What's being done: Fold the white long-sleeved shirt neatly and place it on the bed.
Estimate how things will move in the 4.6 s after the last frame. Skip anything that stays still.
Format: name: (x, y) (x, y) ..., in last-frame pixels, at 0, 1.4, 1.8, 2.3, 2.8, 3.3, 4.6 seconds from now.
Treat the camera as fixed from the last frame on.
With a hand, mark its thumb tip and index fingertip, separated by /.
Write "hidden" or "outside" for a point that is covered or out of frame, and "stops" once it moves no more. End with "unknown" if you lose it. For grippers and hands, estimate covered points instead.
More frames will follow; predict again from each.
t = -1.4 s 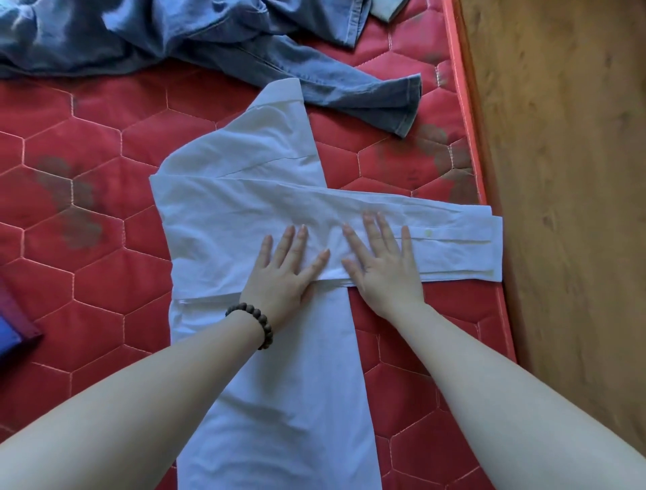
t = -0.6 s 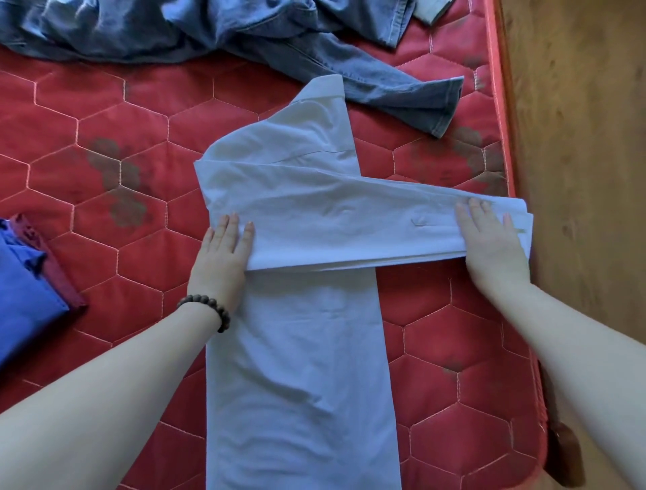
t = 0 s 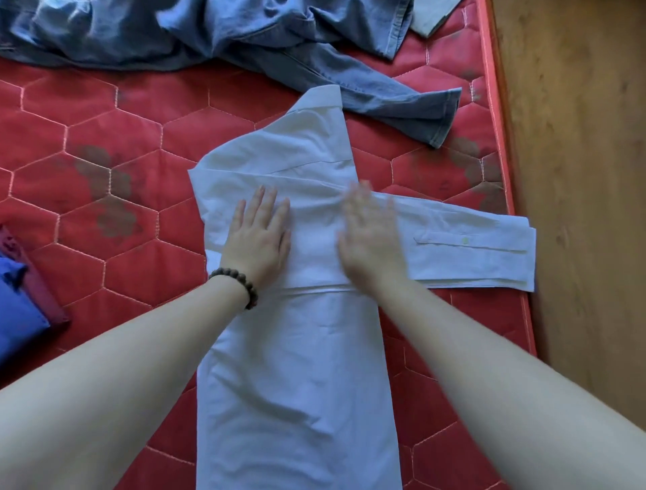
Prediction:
white long-sleeved shirt: (298, 293) (296, 290) (294, 276) (291, 296) (294, 294) (295, 294) (294, 289)
left hand: (289, 231)/(283, 207) (296, 230)/(288, 193) (398, 256)/(393, 228) (268, 206)/(267, 221) (220, 250)/(210, 235) (244, 301)/(225, 241) (221, 282)/(239, 244)
right hand: (340, 232)/(347, 198) (493, 237)/(534, 239) (503, 225)/(518, 237) (343, 270)/(345, 220) (314, 284)/(322, 241) (331, 237)/(353, 195) (323, 186)/(336, 178)

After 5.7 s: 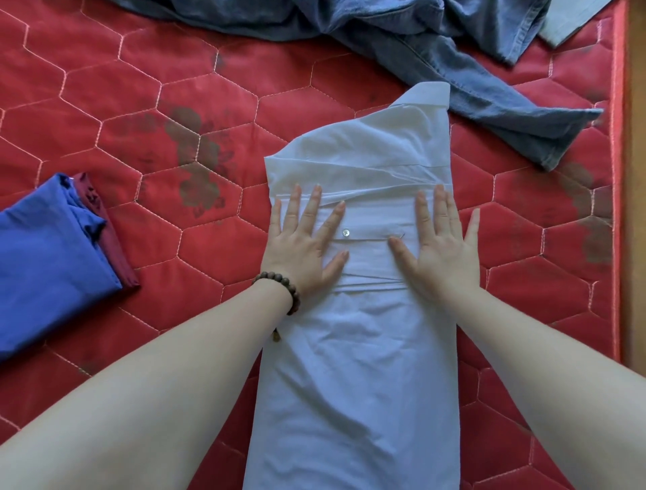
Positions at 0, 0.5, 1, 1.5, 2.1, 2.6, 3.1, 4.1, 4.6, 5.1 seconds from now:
white long-sleeved shirt: (363, 288) (363, 288) (363, 288) (363, 288) (355, 297) (356, 301) (357, 275) (353, 253) (358, 241) (358, 238)
left hand: (345, 250)/(340, 203) (308, 383)/(308, 334) (312, 486)/(320, 435) (232, 465)/(270, 433) (264, 414)/(252, 444) (252, 392)/(261, 387) (279, 234)/(272, 250) (265, 198)/(265, 204) (241, 317)/(256, 346) (248, 345)/(251, 348)
right hand: (393, 234)/(423, 192) (372, 382)/(390, 337) (355, 477)/(363, 426) outside/(459, 449) (439, 467)/(427, 482) (447, 397)/(441, 405) (437, 245)/(440, 265) (453, 208)/(448, 220) (449, 353)/(439, 365) (446, 372)/(442, 378)

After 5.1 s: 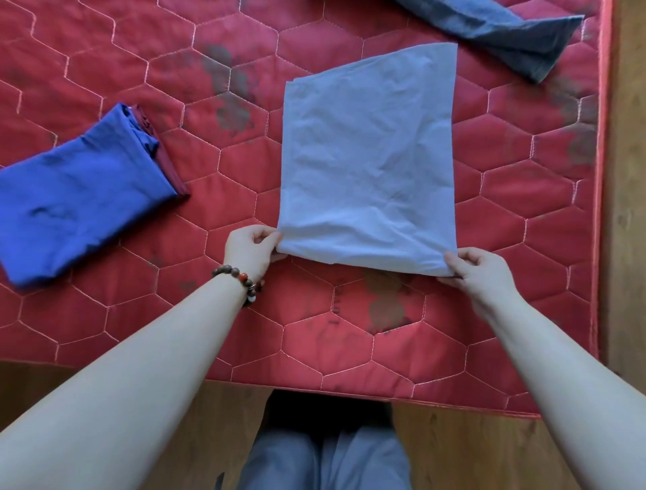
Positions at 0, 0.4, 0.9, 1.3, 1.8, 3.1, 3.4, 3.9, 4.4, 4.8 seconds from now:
white long-sleeved shirt: (368, 167) (367, 167) (364, 173) (366, 170) (368, 180) (371, 185) (367, 187) (380, 183) outside (388, 126)
left hand: (280, 236)/(283, 238) (280, 244)/(277, 245) (290, 206)/(276, 228) (300, 200)/(300, 223) (289, 164)/(289, 184) (390, 161)/(400, 126) (433, 167)/(449, 138) (377, 137)/(367, 107) outside (271, 149)/(289, 148)
right hand: (445, 254)/(441, 258) (452, 254)/(449, 256) (436, 220)/(448, 243) (445, 214)/(449, 236) (458, 175)/(456, 188) (432, 168)/(459, 156) (424, 208)/(457, 215) (468, 145)/(485, 152) outside (409, 225)/(401, 220)

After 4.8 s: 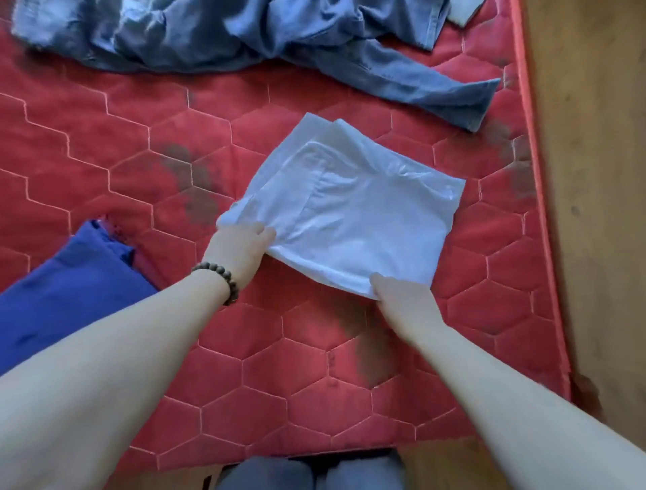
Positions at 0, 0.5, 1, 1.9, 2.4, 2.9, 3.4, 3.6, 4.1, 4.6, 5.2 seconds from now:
white long-sleeved shirt: (348, 207) (310, 250) (308, 253) (294, 252) stops
left hand: (244, 244)/(261, 237) (240, 265)/(216, 258) (238, 228)/(224, 221) (278, 250)/(273, 215) (262, 365)/(279, 316) (250, 348)/(279, 313) (239, 349)/(281, 313) (240, 352)/(280, 312) (290, 346)/(286, 305) (280, 305)/(272, 274) (271, 222)/(268, 195)
right hand: (384, 289)/(376, 283) (332, 264)/(340, 248) (344, 232)/(358, 186) (331, 280)/(335, 243) (367, 326)/(380, 323) (372, 341)/(379, 340) (386, 340)/(384, 347) (366, 331)/(377, 337) (336, 316)/(337, 291) (361, 300)/(384, 273) (337, 226)/(350, 197)

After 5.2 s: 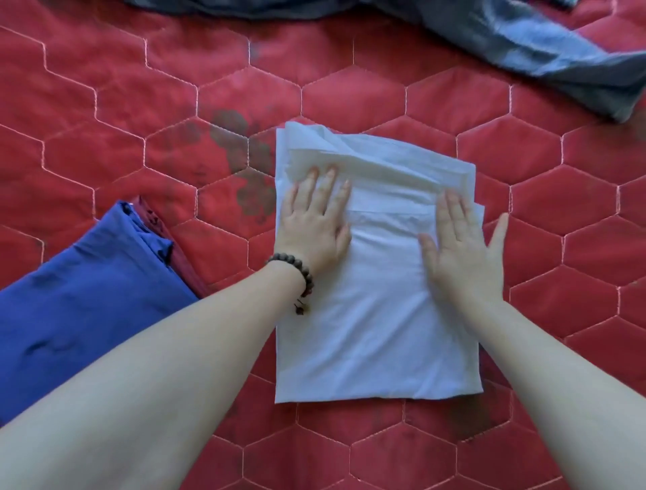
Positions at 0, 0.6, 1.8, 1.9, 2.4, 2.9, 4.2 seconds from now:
white long-sleeved shirt: (378, 268) (378, 268) (378, 274) (377, 267) (383, 225) (365, 229) (361, 227)
left hand: (343, 221)/(340, 187) (343, 187)/(336, 140) (276, 301)/(326, 283) (300, 288)/(320, 277) (283, 236)/(288, 253) (267, 230)/(259, 242) (305, 212)/(288, 174)
right hand: (428, 233)/(446, 197) (419, 220)/(429, 180) (484, 315)/(430, 304) (468, 311)/(438, 298) (467, 236)/(462, 237) (444, 217)/(466, 226) (400, 214)/(420, 185)

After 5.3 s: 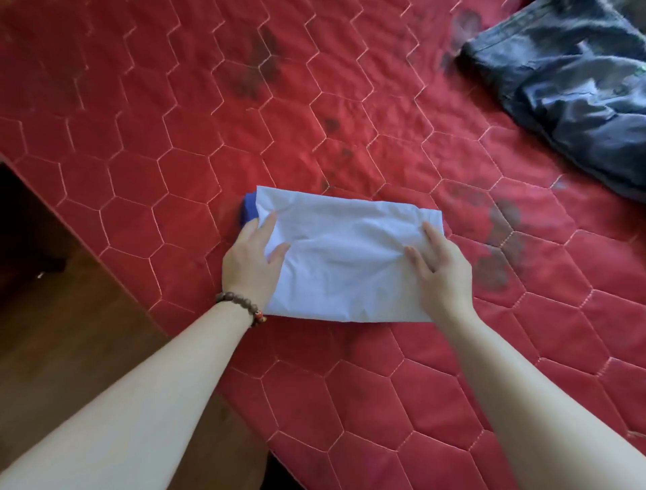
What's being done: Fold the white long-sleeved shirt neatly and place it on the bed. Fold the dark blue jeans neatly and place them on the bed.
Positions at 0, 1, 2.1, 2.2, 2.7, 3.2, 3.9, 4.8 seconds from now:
white long-sleeved shirt: (348, 258) (312, 233) (268, 209) stops
dark blue jeans: (580, 101) (580, 101) (580, 101) (580, 101) (580, 101) (580, 101) (558, 118) outside
left hand: (284, 243)/(270, 213) (254, 221)/(230, 192) (256, 207)/(237, 177) (257, 206)/(236, 175) (434, 190)/(422, 150) (480, 156)/(433, 129) (471, 162)/(429, 137) outside
right hand: (411, 249)/(423, 222) (349, 212)/(367, 183) (279, 196)/(289, 166) (282, 194)/(288, 164) (472, 224)/(478, 197) (591, 153)/(601, 125) (540, 47)/(582, 21) outside

